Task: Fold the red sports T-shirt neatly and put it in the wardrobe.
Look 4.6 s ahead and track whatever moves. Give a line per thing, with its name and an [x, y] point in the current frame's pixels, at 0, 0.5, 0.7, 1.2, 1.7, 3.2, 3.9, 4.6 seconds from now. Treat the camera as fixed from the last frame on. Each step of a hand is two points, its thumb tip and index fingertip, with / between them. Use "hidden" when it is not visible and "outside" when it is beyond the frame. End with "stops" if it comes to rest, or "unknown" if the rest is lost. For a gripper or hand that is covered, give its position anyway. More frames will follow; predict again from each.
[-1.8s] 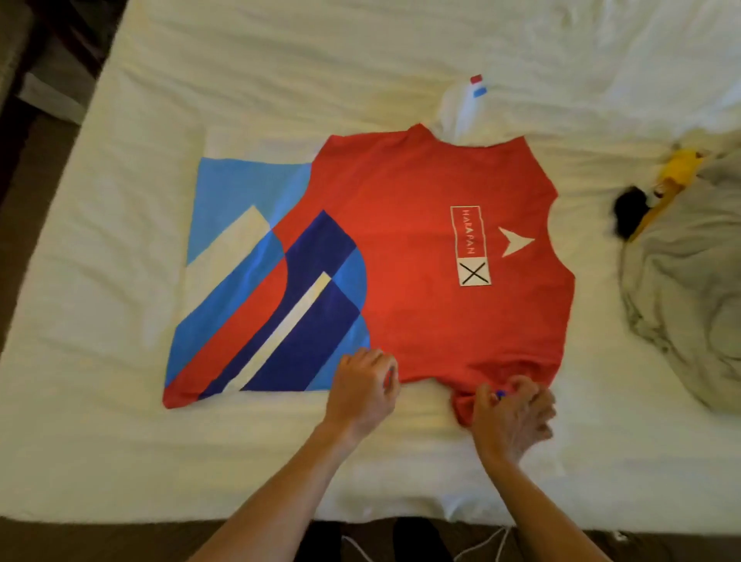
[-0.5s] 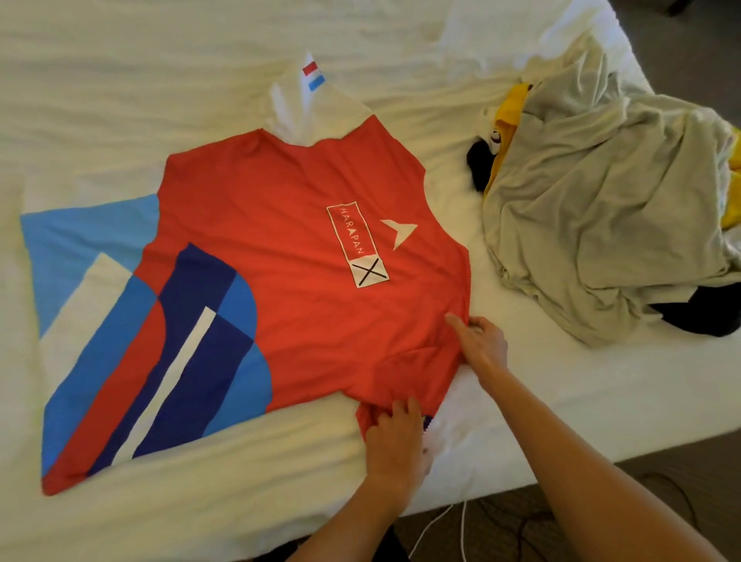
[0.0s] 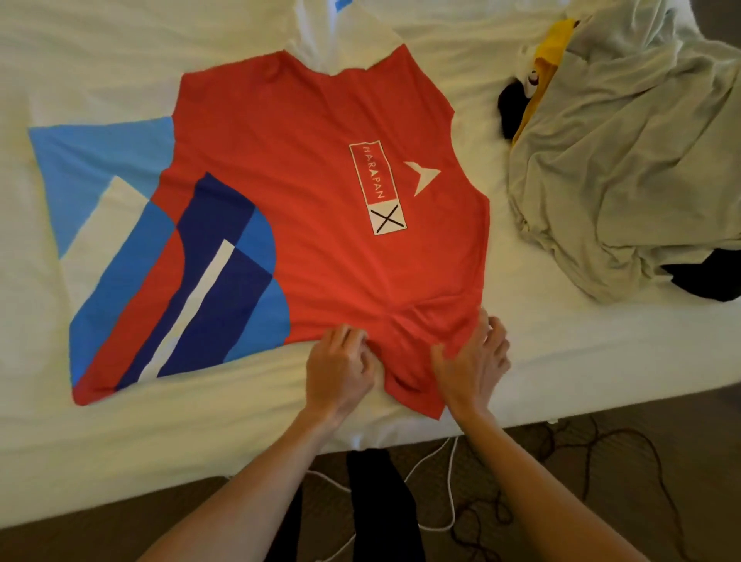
red, blue and white sports T-shirt: [278, 214] [283, 216] [276, 214] [271, 222] [276, 216] [272, 182] [245, 177] [242, 174]
left hand: [362, 357]/[364, 345] [189, 376]/[192, 348] [140, 382]/[143, 363] [274, 373]/[282, 348] [331, 335]/[337, 331] [205, 301]/[201, 292] [68, 280]/[62, 282] [69, 283]/[72, 308]
right hand: [434, 348]/[466, 320] [282, 354]/[266, 337] [269, 346]/[266, 344] [341, 379]/[359, 339] [433, 331]/[434, 342] [277, 273]/[262, 263] [238, 255]/[239, 237] [226, 274]/[230, 297]

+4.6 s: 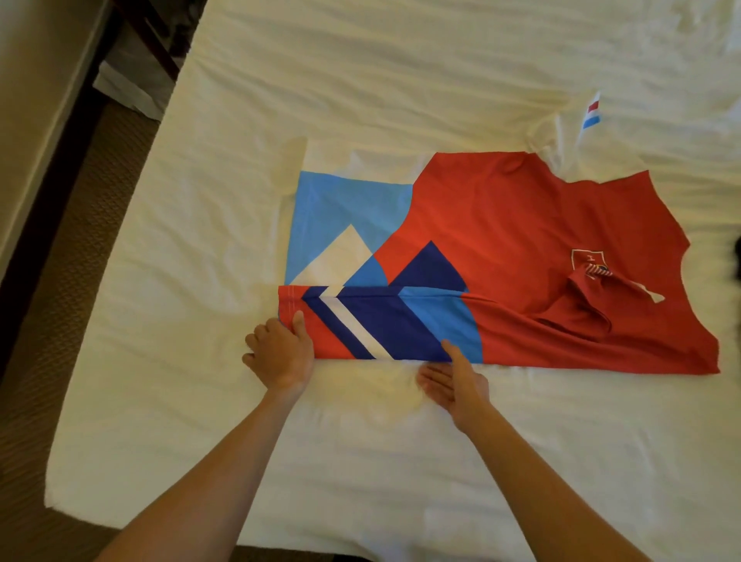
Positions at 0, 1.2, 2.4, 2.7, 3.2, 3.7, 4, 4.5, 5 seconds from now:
red, blue and white sports T-shirt: [486, 257] [460, 265] [474, 263] [473, 262] [476, 261] [476, 259] [469, 261] [466, 262] [481, 261]
left hand: [294, 312]/[279, 332] [554, 397]/[554, 368] [560, 346]/[560, 339] [548, 315]/[552, 317] [535, 298]/[518, 293] [527, 315]/[511, 303] [535, 274]/[512, 279] [518, 273]/[514, 276] [546, 275]/[555, 267]
right hand: [436, 344]/[428, 367] [679, 357]/[663, 370] [622, 307]/[615, 307] [607, 308]/[609, 294] [654, 350]/[674, 337] [681, 388]/[681, 376] [630, 310]/[635, 297] [634, 254]/[623, 274] [644, 280]/[651, 262]

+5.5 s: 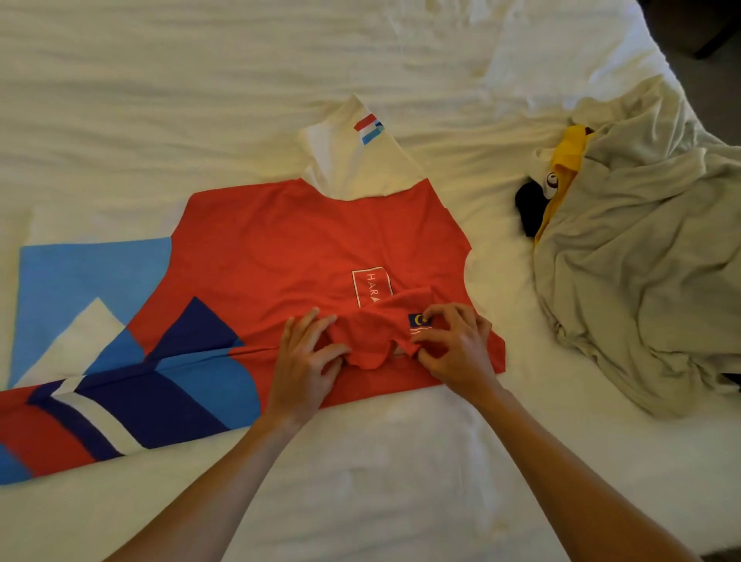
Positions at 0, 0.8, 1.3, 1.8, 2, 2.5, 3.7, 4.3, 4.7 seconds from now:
red, blue and white sports T-shirt: [249, 295] [244, 303] [244, 303] [244, 303] [244, 303] [246, 294] [235, 316] stops
left hand: [339, 357]/[348, 348] [294, 368]/[286, 331] [147, 380]/[138, 343] [45, 365]/[34, 337] [159, 255]/[164, 239] [258, 204]/[267, 178] [304, 283]/[309, 271] [314, 309]/[316, 292] [364, 314]/[358, 284]
right hand: [419, 349]/[412, 335] [315, 376]/[310, 336] [239, 386]/[235, 345] [254, 354]/[260, 317] [281, 269]/[279, 238] [375, 151]/[389, 113] [415, 254]/[413, 253] [417, 308]/[421, 283] [411, 253]/[411, 263]

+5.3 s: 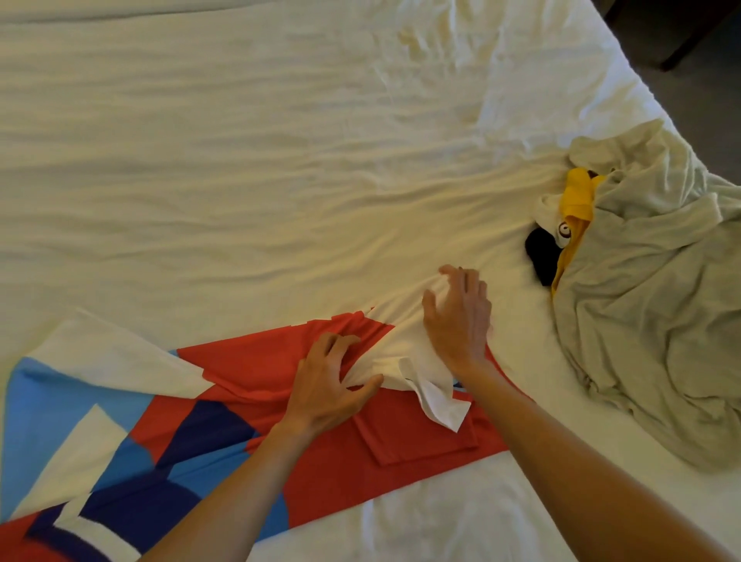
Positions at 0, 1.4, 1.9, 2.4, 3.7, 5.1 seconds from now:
red, blue and white sports T-shirt: [249, 419] [257, 431] [272, 426] [279, 422] [258, 429] [266, 433]
left hand: [378, 375]/[361, 341] outside [21, 513]/[26, 494] [208, 407]/[185, 371] [395, 396]/[405, 376] [354, 348]/[353, 344]
right hand: [431, 292]/[440, 274] [267, 408]/[260, 398] [273, 426]/[265, 413] [282, 387]/[291, 346] [458, 418]/[452, 396] [447, 326]/[442, 312]

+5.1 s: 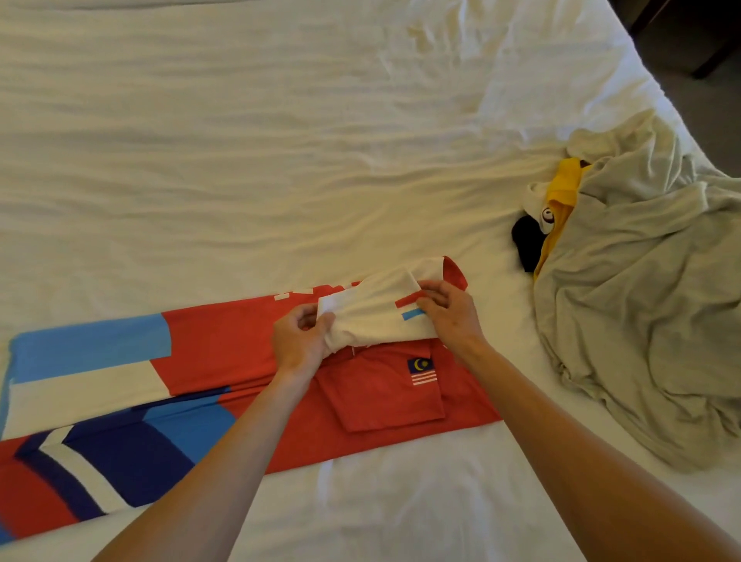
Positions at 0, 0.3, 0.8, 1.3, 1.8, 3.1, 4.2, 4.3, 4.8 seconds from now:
red, blue and white sports T-shirt: [237, 386] [238, 384] [249, 384] [249, 384] [249, 384] [178, 405] [304, 380] stops
left hand: [328, 314]/[327, 310] [328, 321]/[323, 317] [356, 329]/[344, 296] [288, 342]/[269, 308] [59, 371]/[38, 347] outside/[27, 330] [218, 303]/[225, 293] [186, 308]/[203, 302] [119, 363]/[148, 355]
right hand: [421, 301]/[418, 288] [424, 308]/[426, 291] [417, 293]/[440, 262] [381, 343]/[384, 302] [255, 380]/[265, 338] [55, 468]/[36, 469] [225, 451]/[241, 423] [183, 457]/[192, 449] [134, 472]/[140, 484]

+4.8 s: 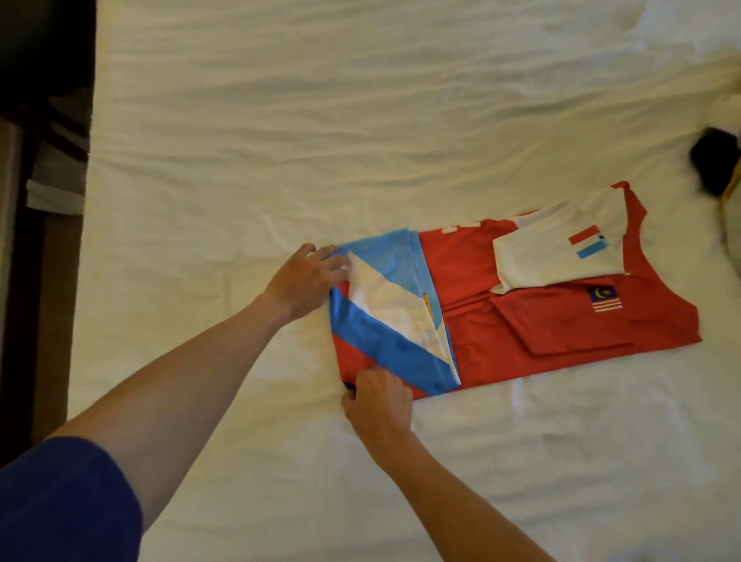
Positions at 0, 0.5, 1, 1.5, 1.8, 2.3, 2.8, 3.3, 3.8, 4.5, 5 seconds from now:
red, blue and white sports T-shirt: [496, 301] [522, 298] [558, 295] [566, 294] [562, 293] [471, 307] [481, 338] [485, 333] [484, 329] [487, 331] [491, 334]
left hand: [312, 293]/[333, 287] [374, 220]/[368, 222] [602, 202]/[589, 197] [601, 195]/[578, 193] [550, 209]/[526, 224] [401, 293]/[401, 307] [409, 342]/[410, 370] [400, 281]/[400, 296] [460, 329]/[438, 294] [422, 299]/[406, 277] [557, 268]/[558, 280]
right hand: [350, 382]/[359, 391] [430, 365]/[435, 371] [640, 325]/[637, 331] [672, 338]/[694, 346] [586, 335]/[587, 345] [549, 289]/[546, 301] [575, 367]/[561, 389] [569, 280]/[567, 282] [507, 347]/[514, 310] [553, 338]/[559, 346] [556, 357]/[558, 360]

